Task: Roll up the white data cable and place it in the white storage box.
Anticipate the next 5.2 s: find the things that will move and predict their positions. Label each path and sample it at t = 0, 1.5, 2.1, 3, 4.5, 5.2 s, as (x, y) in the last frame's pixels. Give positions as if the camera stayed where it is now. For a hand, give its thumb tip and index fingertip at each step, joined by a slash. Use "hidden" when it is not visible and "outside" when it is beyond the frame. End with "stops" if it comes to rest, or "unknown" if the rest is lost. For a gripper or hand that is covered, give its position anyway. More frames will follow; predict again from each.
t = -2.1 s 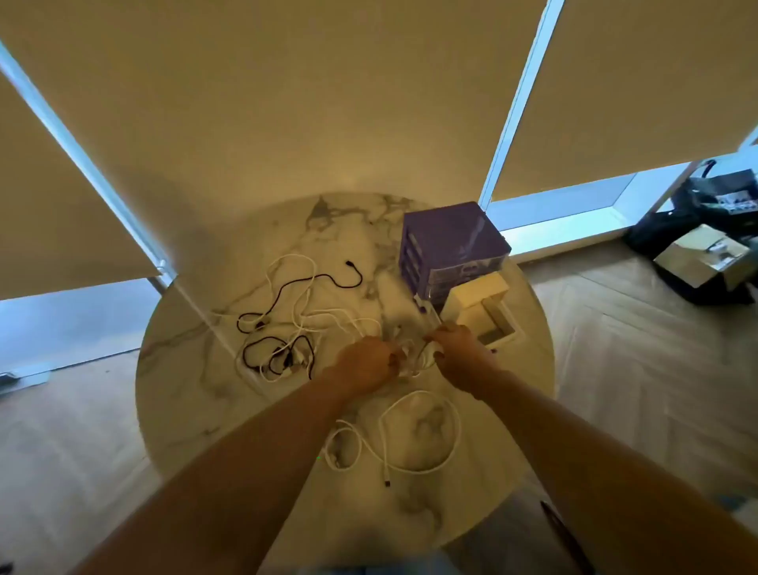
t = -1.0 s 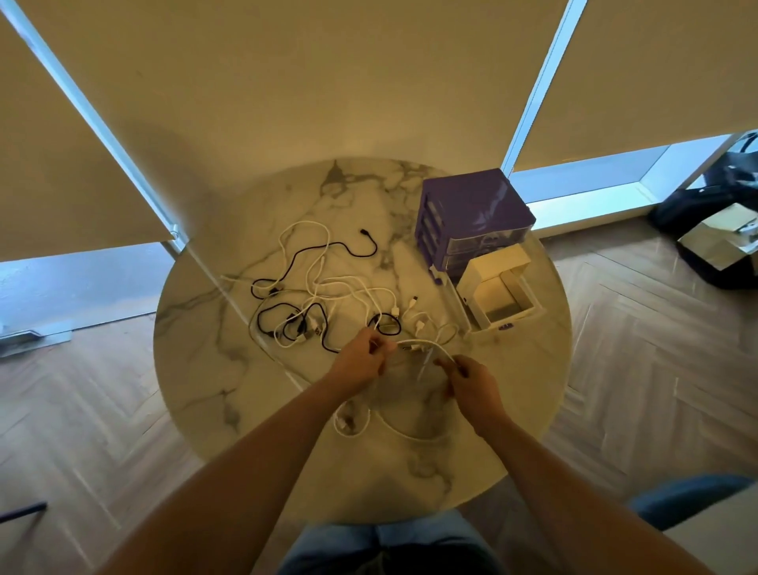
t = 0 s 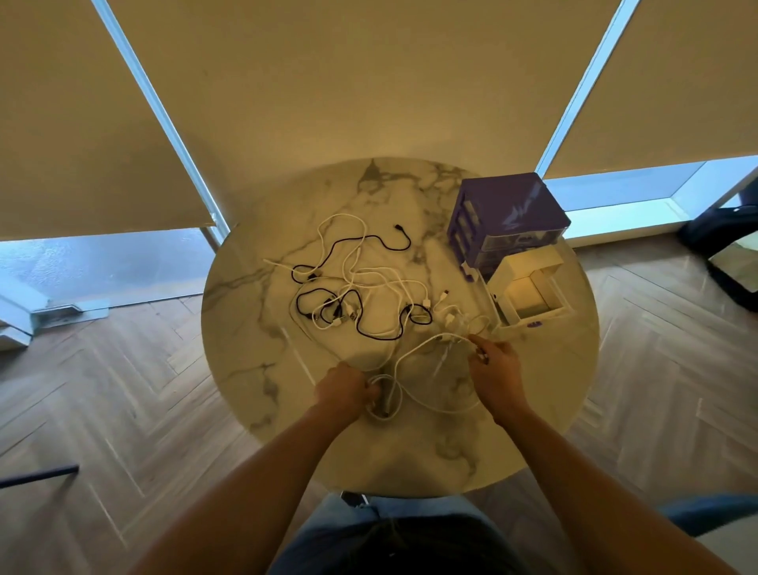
white data cable: (415, 373) (414, 305) (413, 272) (455, 247) (429, 284) (439, 290)
left hand: (375, 388)/(360, 393) (402, 295)/(387, 279) (371, 217)/(386, 246) (434, 216)/(449, 229) (416, 239)/(428, 234) (419, 256)/(425, 276)
right hand: (477, 353)/(470, 334) (432, 280)/(427, 277) (420, 266)/(417, 261) (473, 235)/(465, 259) (436, 283)/(435, 300) (455, 251)/(451, 266)

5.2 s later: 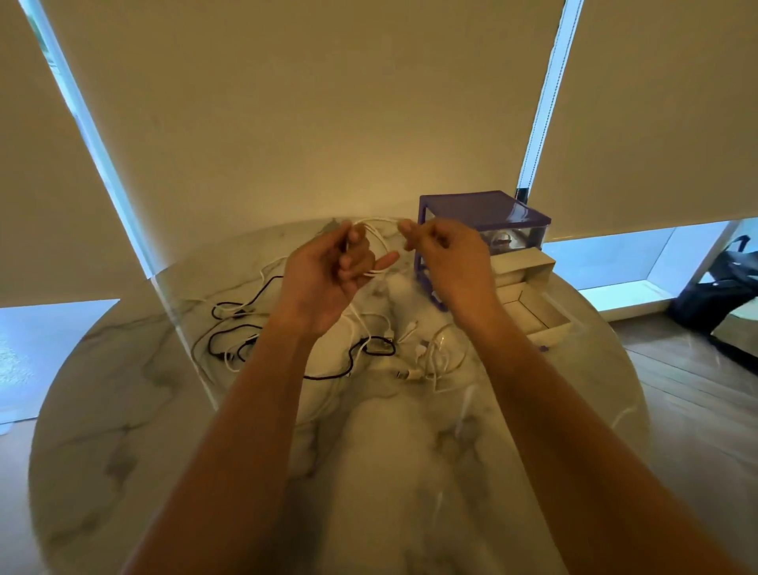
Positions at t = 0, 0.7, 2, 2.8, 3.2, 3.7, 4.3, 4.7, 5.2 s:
white data cable: (377, 243) (314, 267) (338, 261) (343, 296) (349, 300) (364, 293) (363, 290) (363, 292) (368, 293)
left hand: (356, 227)/(362, 243) (269, 230)/(294, 214) (318, 251)/(308, 277) (330, 269)/(327, 287) (338, 274)/(344, 296) (348, 274)/(357, 260) (350, 279)/(362, 269) (356, 283)/(361, 289) (348, 282)/(362, 286)
right hand: (404, 216)/(403, 245) (371, 299)/(356, 325) (386, 246)/(361, 255) (348, 283)/(346, 262) (362, 287)/(359, 288) (378, 279)/(374, 286) (377, 274)/(374, 272) (381, 274)/(376, 279) (382, 274)/(381, 273)

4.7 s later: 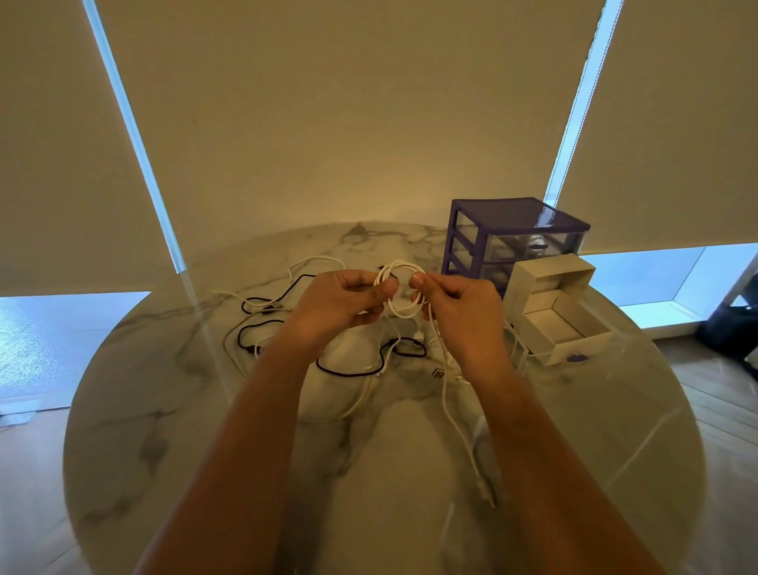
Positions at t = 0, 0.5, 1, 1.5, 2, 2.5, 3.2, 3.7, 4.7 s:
white data cable: (400, 289) (405, 290) (408, 289) (357, 262) (381, 265) (416, 279) (385, 260) (344, 242) (400, 259)
left hand: (395, 279)/(398, 286) (386, 278)/(399, 283) (392, 271)/(402, 281) (335, 249)/(341, 246) (357, 261)/(367, 257) (393, 271)/(407, 267) (362, 257)/(370, 249) (322, 240)/(328, 231) (384, 267)/(393, 271)
right hand: (420, 272)/(413, 277) (421, 272)/(418, 272) (424, 268)/(421, 271) (378, 340)/(376, 342) (442, 271)/(428, 279) (460, 258)/(442, 258) (386, 326)/(391, 299) (382, 352)/(386, 325) (431, 266)/(418, 257)

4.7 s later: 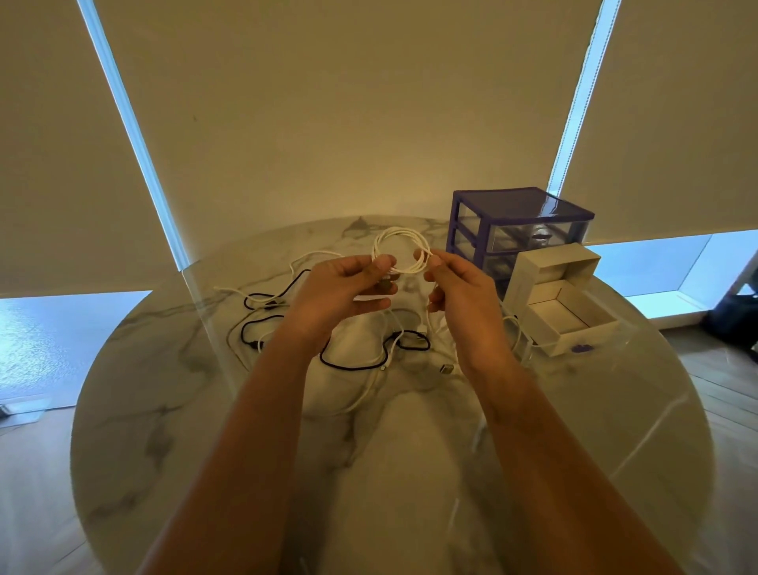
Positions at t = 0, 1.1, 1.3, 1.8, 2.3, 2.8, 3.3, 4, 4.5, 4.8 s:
white data cable: (402, 251) (368, 268) (377, 276) (396, 283) (394, 278) (392, 276) (360, 251) (369, 264) (384, 280) (388, 284)
left hand: (386, 259)/(395, 264) (355, 249)/(360, 236) (370, 255)/(378, 246) (386, 264)/(394, 253) (387, 259)/(392, 247) (380, 258)/(385, 246) (338, 240)/(341, 228) (361, 238)/(374, 252) (387, 249)/(388, 275) (383, 258)/(393, 265)
right hand: (434, 257)/(420, 249) (411, 296)/(402, 307) (437, 270)/(423, 271) (456, 253)/(443, 250) (397, 290)/(393, 261) (390, 307)/(411, 266) (408, 338)/(393, 317) (404, 276)/(397, 279) (418, 262)/(416, 260) (424, 269)/(415, 252)

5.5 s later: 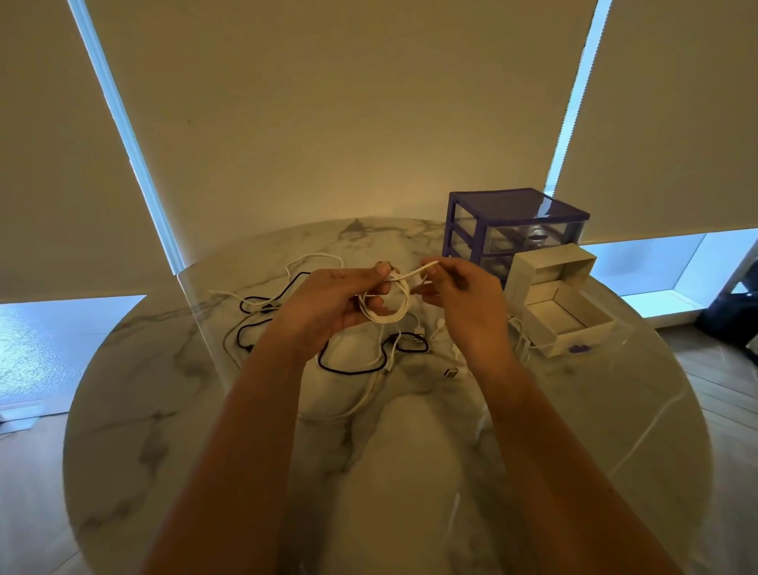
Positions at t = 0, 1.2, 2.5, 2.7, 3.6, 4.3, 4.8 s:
white data cable: (386, 296) (396, 284) (394, 272) (398, 275) (408, 276) (406, 273) (407, 262)
left hand: (387, 268)/(397, 275) (381, 264)/(391, 266) (374, 258)/(386, 257) (378, 261)/(391, 259) (390, 267)/(396, 255) (389, 262)/(402, 264) (392, 260)/(399, 269)
right hand: (435, 266)/(423, 261) (390, 303)/(394, 280) (397, 281)/(390, 280) (400, 283)/(386, 283) (392, 291)/(387, 298) (409, 283)/(401, 276) (417, 272)/(421, 236)

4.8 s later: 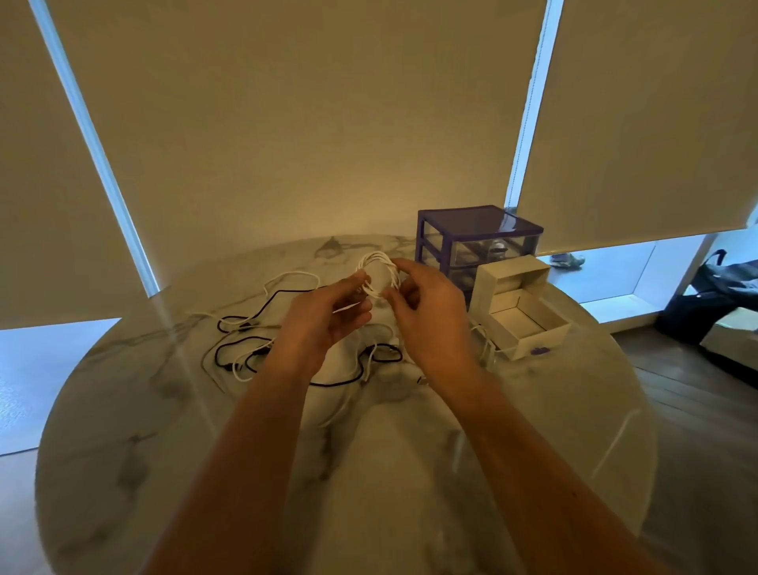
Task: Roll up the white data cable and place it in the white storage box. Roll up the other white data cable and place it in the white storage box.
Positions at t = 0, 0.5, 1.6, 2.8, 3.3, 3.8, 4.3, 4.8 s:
white data cable: (378, 276) (501, 275) (511, 320) hidden hidden (509, 321) stops
white data cable: (483, 347) (483, 347) (483, 347) (443, 302) (388, 293) (350, 282) (355, 270) (358, 302)
left hand: (364, 275)/(370, 283) (484, 271)/(483, 285) (481, 301)/(489, 294) (419, 325)/(411, 302) (395, 302)/(401, 319) (318, 266)/(336, 267) (332, 268)/(335, 305) (317, 268)/(330, 297)
right hand: (387, 285)/(390, 252) (521, 274)/(524, 274) (520, 304)/(532, 316) (447, 267)/(442, 268) (398, 249)/(390, 244) (368, 312)/(364, 321) (431, 278)/(423, 271) (375, 308)/(387, 277)

